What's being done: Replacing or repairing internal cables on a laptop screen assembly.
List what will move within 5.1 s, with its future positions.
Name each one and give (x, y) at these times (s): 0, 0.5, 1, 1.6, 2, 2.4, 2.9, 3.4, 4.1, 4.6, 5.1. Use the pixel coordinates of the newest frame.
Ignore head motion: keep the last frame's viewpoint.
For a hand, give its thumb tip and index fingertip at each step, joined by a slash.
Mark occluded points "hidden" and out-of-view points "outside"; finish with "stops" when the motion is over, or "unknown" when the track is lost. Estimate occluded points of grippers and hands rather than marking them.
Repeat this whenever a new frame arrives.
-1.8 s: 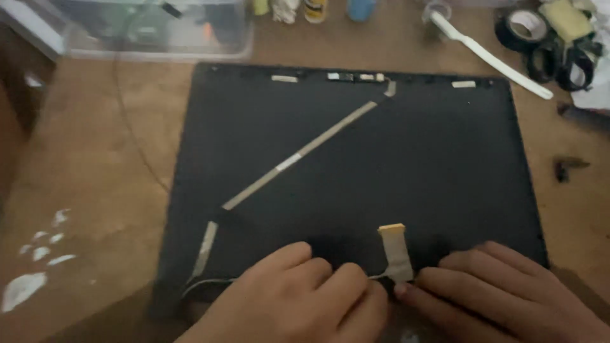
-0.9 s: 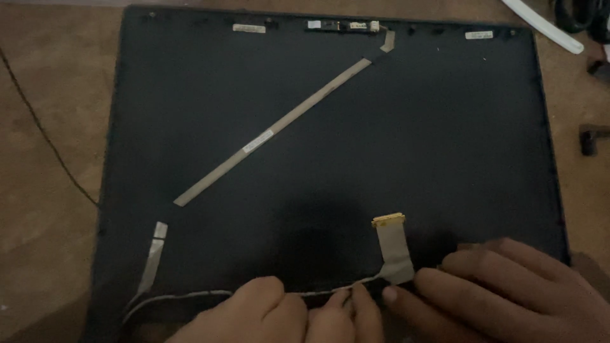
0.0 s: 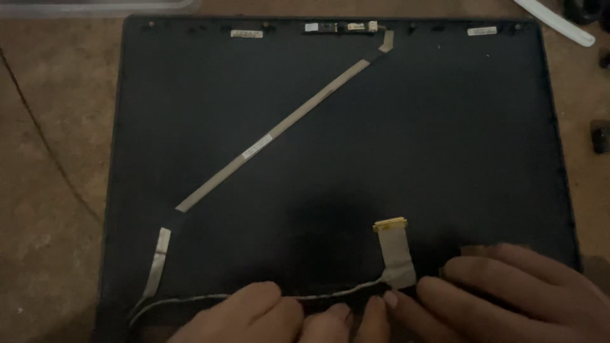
gray display cable with gold connector: (351, 290) (355, 288) (356, 292) (355, 287) (355, 288) (356, 288) (355, 288) (355, 284) (354, 282) (348, 292) (342, 306)
left hand: (366, 304)/(353, 301) (372, 319)/(367, 297) (364, 326)/(369, 299) (367, 321)/(365, 297) (360, 318)/(361, 296) (367, 319)/(369, 296) (370, 316)/(369, 294) (364, 316)/(358, 289) (359, 322)/(358, 291) outside/(346, 318) outside/(282, 338)
right hand: (418, 323)/(393, 307) (410, 324)/(390, 309) (413, 327)/(391, 312) (421, 322)/(394, 305) (409, 320)/(391, 304) (411, 321)/(392, 309) (408, 321)/(393, 306) (412, 315)/(394, 303) (419, 320)/(397, 291) outside/(417, 297) (433, 333)/(403, 305)

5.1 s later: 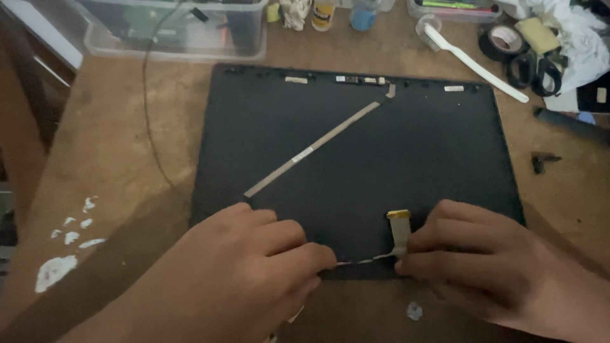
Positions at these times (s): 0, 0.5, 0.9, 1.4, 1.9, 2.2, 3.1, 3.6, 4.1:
gray display cable with gold connector: (364, 260) (393, 247) (383, 253) (384, 255) (388, 249) (391, 241) (396, 237) (392, 225) (392, 229)
left hand: (315, 296)/(327, 269) (362, 269)/(352, 267) (365, 255)/(351, 264) (371, 263)/(357, 264) (378, 257)/(362, 260) (371, 256)/(361, 252) (361, 248)/(350, 250) (350, 235)/(350, 239) (350, 236)/(348, 243)
right hand: (429, 291)/(407, 270) (420, 278)/(403, 257) (411, 267)/(397, 257) (412, 271)/(405, 264) (416, 274)/(412, 265) (428, 245)/(410, 233) outside outside outside

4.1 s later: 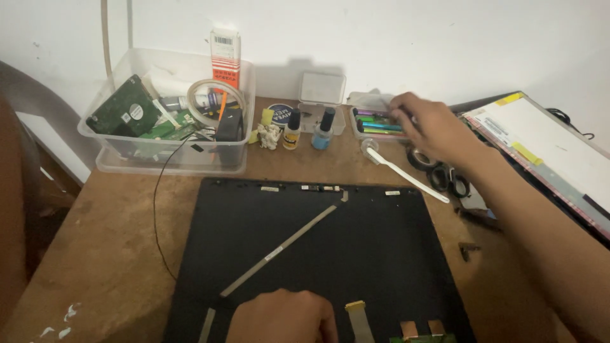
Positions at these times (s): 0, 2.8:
gray display cable with gold connector: (360, 326) (353, 338)
metal tweezers: (389, 105) outside
left hand: (324, 335)/outside outside
right hand: (396, 118)/(394, 114) outside

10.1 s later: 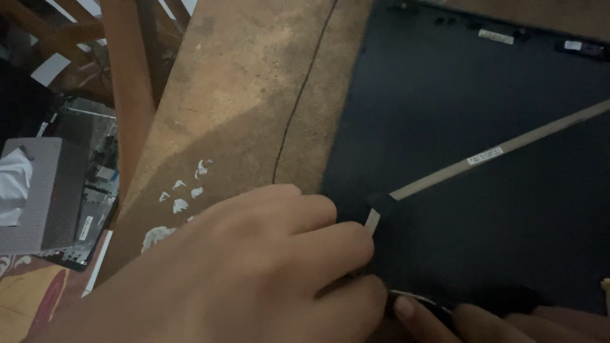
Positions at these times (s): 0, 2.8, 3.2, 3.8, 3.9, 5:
gray display cable with gold connector: (410, 294) hidden (337, 253) (336, 257) (330, 255) (400, 294)
thin black antenna wire: (299, 95) hidden outside (227, 184) (219, 199) (99, 279)
left hand: (359, 294)/(346, 300) (385, 122)/(328, 79) outside outside outside (360, 332)/(347, 318)

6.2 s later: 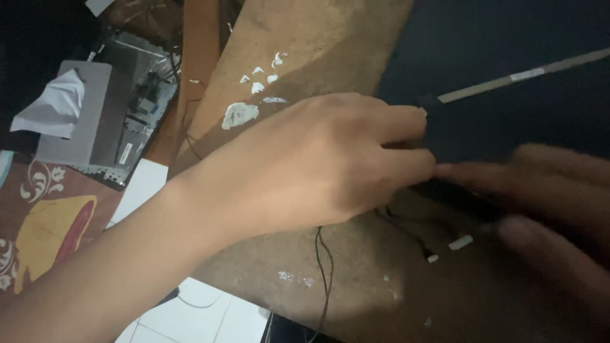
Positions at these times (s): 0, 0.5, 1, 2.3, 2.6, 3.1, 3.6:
gray display cable with gold connector: hidden (437, 176) (420, 190) (410, 186) (405, 201) (405, 215) (417, 196)
metal tweezers: hidden (443, 196) (417, 218) (418, 214) (415, 234) (419, 248) (422, 226)
left hand: (395, 185)/(392, 172) (390, 189)/(412, 160) (397, 165)/(398, 165) (401, 165)/(394, 163) (392, 155)/(379, 169) (400, 157)/(363, 177) (408, 162)/(382, 176)
right hand: (492, 233)/(456, 175) (462, 207)/(466, 192) (447, 225)/(448, 221) (440, 243)/(441, 218) (454, 254)/(436, 233) (490, 265)/(481, 249) (536, 237)/(529, 217)

